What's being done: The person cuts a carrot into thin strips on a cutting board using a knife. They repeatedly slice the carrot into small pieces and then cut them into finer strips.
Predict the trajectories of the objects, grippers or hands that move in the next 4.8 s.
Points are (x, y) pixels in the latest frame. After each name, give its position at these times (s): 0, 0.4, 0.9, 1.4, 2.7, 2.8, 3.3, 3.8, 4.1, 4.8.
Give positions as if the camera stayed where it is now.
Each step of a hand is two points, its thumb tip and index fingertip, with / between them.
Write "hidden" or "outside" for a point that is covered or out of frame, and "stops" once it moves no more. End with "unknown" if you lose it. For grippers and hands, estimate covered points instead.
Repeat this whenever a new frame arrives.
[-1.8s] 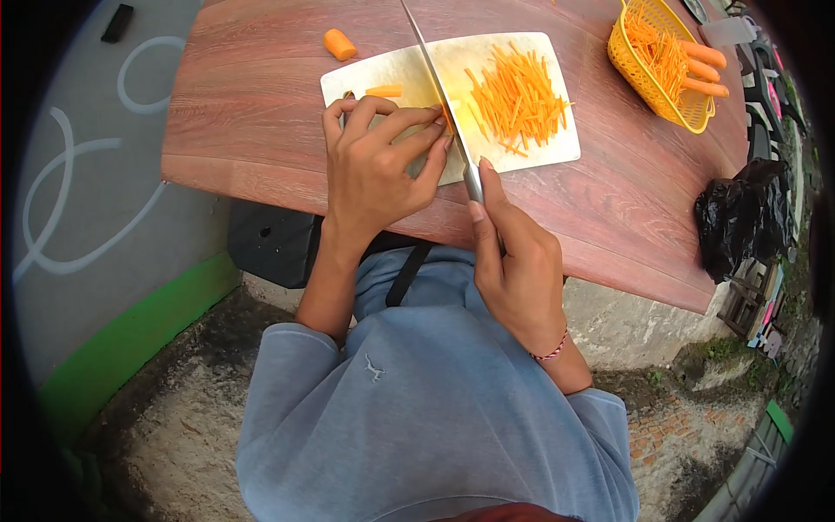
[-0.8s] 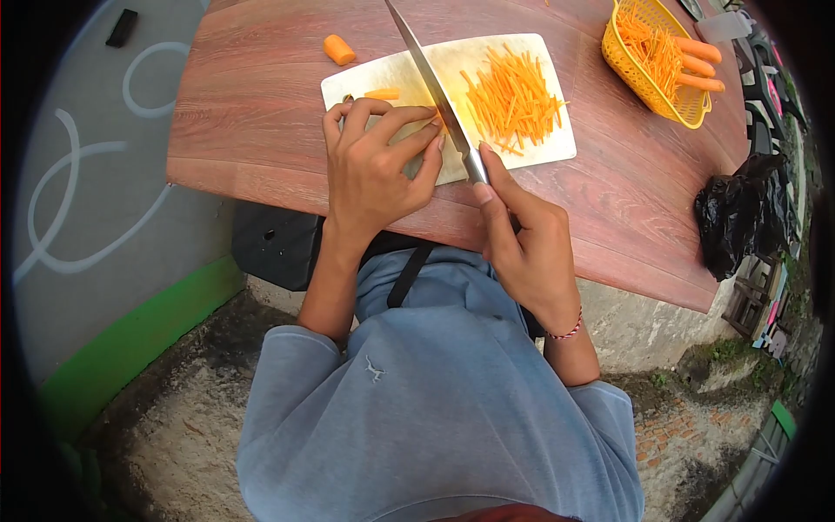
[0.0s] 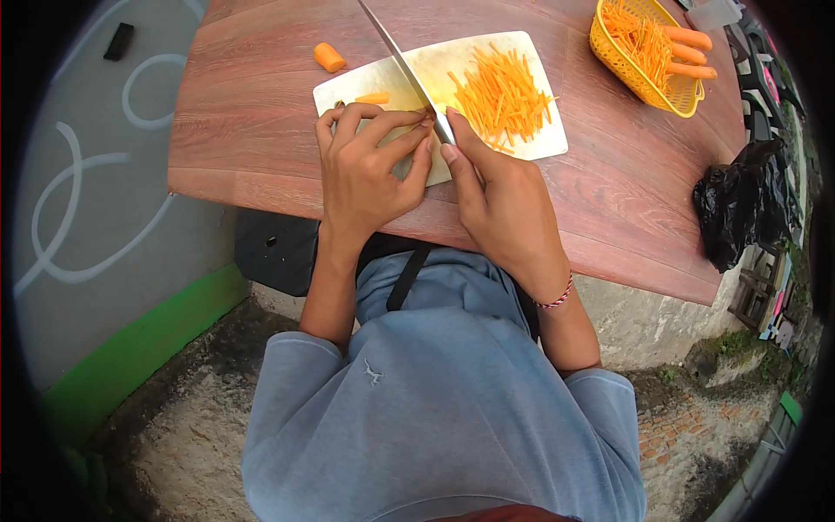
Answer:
steel kitchen knife: (420, 89) (476, 104) (482, 109) (459, 135) (517, 113) (563, 115) (586, 133) (586, 131) (549, 124) (470, 140)
flat carrot slice: (372, 98) (372, 98) (372, 98) (372, 98) (372, 98) (372, 98) (372, 98) (372, 98) (374, 99) (417, 133)
pile of thin carrot strips: (501, 95) (501, 95) (519, 95) (519, 99) (509, 97) stops
left hand: (421, 145)/(425, 131) (427, 142)/(436, 123) (415, 139)/(423, 115) (421, 146)/(432, 121) (368, 107)/(371, 77) (401, 136)/(410, 107) (512, 169)/(517, 161) (498, 137)/(501, 123) (375, 103)/(377, 80) (480, 180)/(440, 144)
right hand: (449, 152)/(448, 112) (500, 181)/(502, 143) (503, 177)/(501, 145) (499, 214)/(492, 173) (542, 201)/(550, 161) (569, 194)/(575, 155) (583, 199)/(590, 165) (579, 203)/(589, 166) (561, 202)/(567, 165) (497, 211)/(500, 175)

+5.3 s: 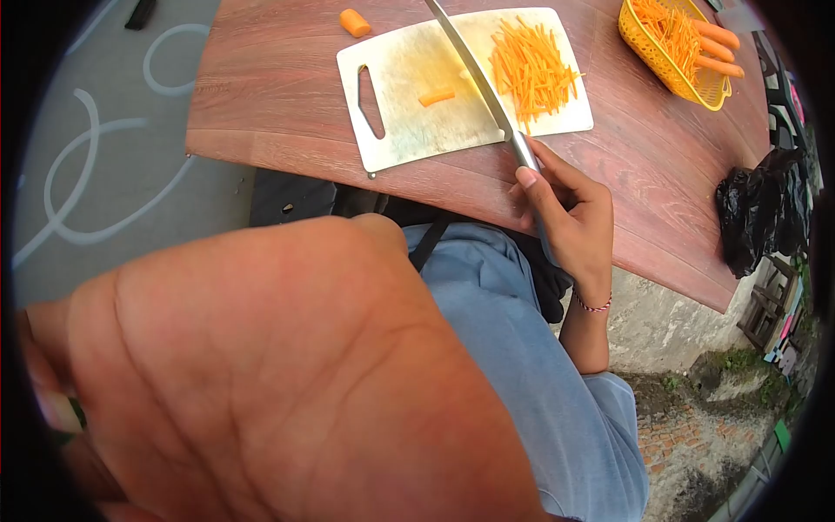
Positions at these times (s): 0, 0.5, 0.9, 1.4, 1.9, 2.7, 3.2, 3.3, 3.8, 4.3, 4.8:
steel kitchen knife: (494, 108) (493, 104) (492, 105) (494, 115) (493, 114) (467, 104) (488, 86) (484, 85) (468, 102) (450, 63) (473, 91)
flat carrot slice: (436, 97) (436, 97) (436, 97) (441, 71) (456, 75) stops
left hand: outside/(286, 499) (399, 103)/(349, 78) (429, 114)/(415, 111) (420, 77)/(417, 66) (448, 93)/(446, 76) (445, 93)/(446, 84) stops
right hand: (516, 174)/(519, 142) (517, 175)/(519, 142) (517, 176)/(521, 144) (531, 186)/(528, 158) (530, 186)/(525, 161) (482, 180)/(496, 143) (511, 157)/(509, 134) (510, 159)/(508, 134) (486, 179)/(499, 143) (467, 133)/(482, 103) (500, 159)/(497, 132)

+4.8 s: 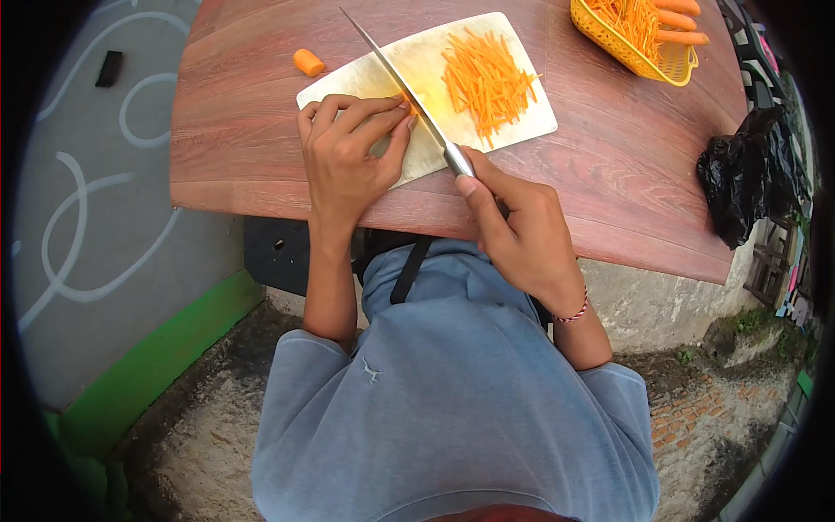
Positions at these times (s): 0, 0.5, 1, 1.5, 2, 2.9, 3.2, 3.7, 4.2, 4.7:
steel kitchen knife: (427, 117) (429, 137) (424, 105) (424, 128) (395, 96) (424, 129) (423, 128) (417, 108) (415, 121) (388, 88)
right hand: (462, 182)/(457, 153) (461, 207)/(465, 170) (465, 163)/(464, 145) (456, 196)/(460, 165) (421, 163)/(435, 129) (462, 201)/(462, 169) (459, 199)/(463, 168) (456, 173)/(460, 148) (450, 189)/(451, 159) (416, 150)/(428, 130)

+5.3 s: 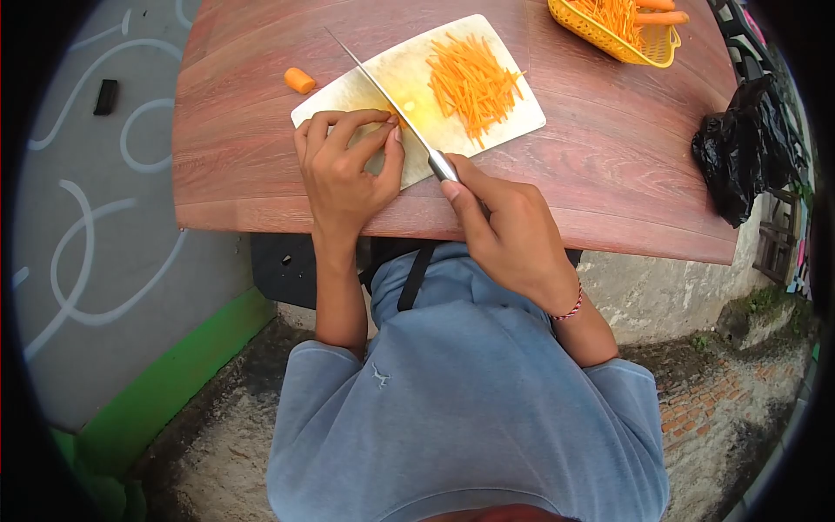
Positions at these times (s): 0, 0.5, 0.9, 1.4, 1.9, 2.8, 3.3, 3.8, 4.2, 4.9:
steel kitchen knife: (411, 125) (409, 130) (409, 135) (413, 131) (412, 130) (424, 118) (415, 123) (434, 123) (427, 116) (576, 85)
left hand: (391, 134)/(392, 126) (389, 135)/(392, 125) (389, 134)/(389, 125) (394, 134)/(390, 122) (393, 134)/(391, 121) (394, 134)/(393, 121) (360, 127)/(361, 123) (425, 145)/(418, 108) (455, 129)/(444, 77) (324, 80)/(280, 45)
right hand: (449, 189)/(451, 164) (444, 199)/(445, 171) (444, 198)/(446, 168) (453, 191)/(452, 162) (453, 189)/(452, 166) (468, 170)/(467, 155) (451, 185)/(451, 159) (479, 201)/(481, 161) (481, 209)/(481, 157) (586, 154)/(602, 126)

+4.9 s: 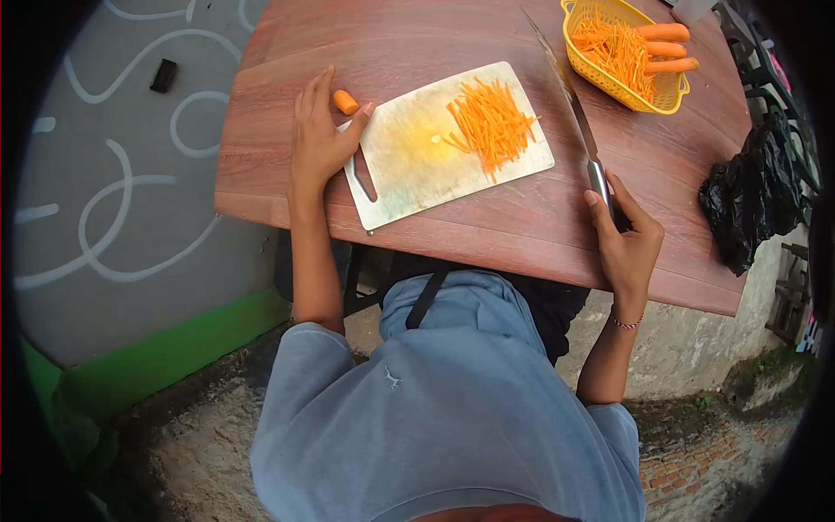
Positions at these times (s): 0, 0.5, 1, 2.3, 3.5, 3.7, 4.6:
steel kitchen knife: (583, 130) (582, 127) (587, 123) (581, 114) (414, 150) (409, 150) (396, 123)
short thick carrot chunk: (344, 102) (353, 108) (354, 113) (394, 128) (392, 132) (395, 128) (400, 129)
left hand: (367, 106)/(333, 68) (358, 114)/(356, 89) (358, 116)/(354, 104) (393, 139)/(385, 126) (383, 148)/(384, 134) (379, 150)/(383, 134) (384, 143)/(390, 131)
right hand: (587, 194)/(606, 170) (589, 193)/(604, 172) (588, 192)/(604, 172) (586, 198)/(595, 166) (442, 215)/(442, 181) (431, 212)/(437, 172) (409, 166)/(431, 153)

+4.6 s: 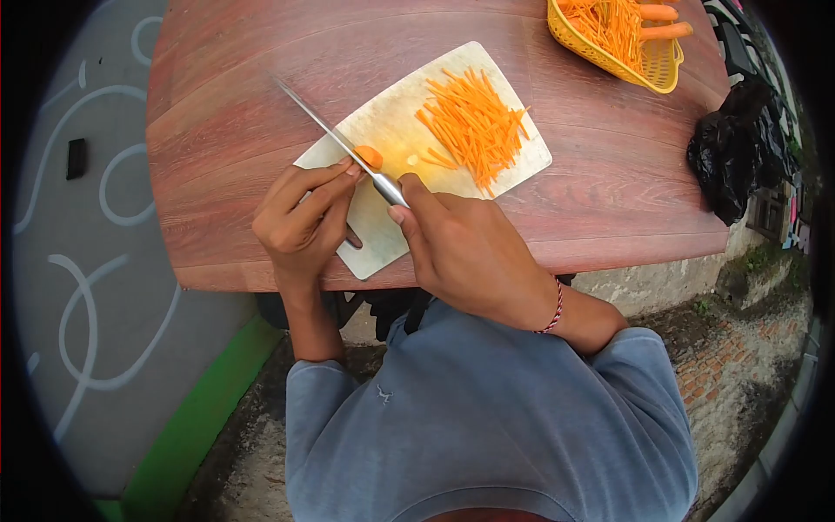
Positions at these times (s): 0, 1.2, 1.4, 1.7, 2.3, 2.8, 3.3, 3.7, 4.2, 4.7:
steel kitchen knife: (359, 159) (440, 238) (447, 244) (441, 237) (427, 152) (519, 180) (592, 151) (554, 201) (546, 91) (453, 86)
short thick carrot chunk: (363, 159) (374, 172) (363, 168) (365, 168) (374, 164) (376, 157) (384, 165) (372, 189) (368, 192) (356, 201)
left hand: (347, 180)/(353, 168) (356, 181)/(356, 172) (356, 180)/(356, 173) (356, 182)/(356, 174) (360, 174)/(362, 161) (370, 177)/(356, 158) (428, 193)/(420, 148) (408, 187)/(373, 156) (412, 193)/(374, 164) (399, 205)/(360, 172)
right hand: (394, 217)/(411, 185) (487, 315)/(493, 271) (504, 323)/(506, 278) (483, 306)/(486, 262) (499, 185)/(485, 145) (665, 261)/(608, 164) (702, 233)/(666, 177) (731, 230)/(667, 256) (771, 255)/(701, 197) (686, 310)/(598, 209)

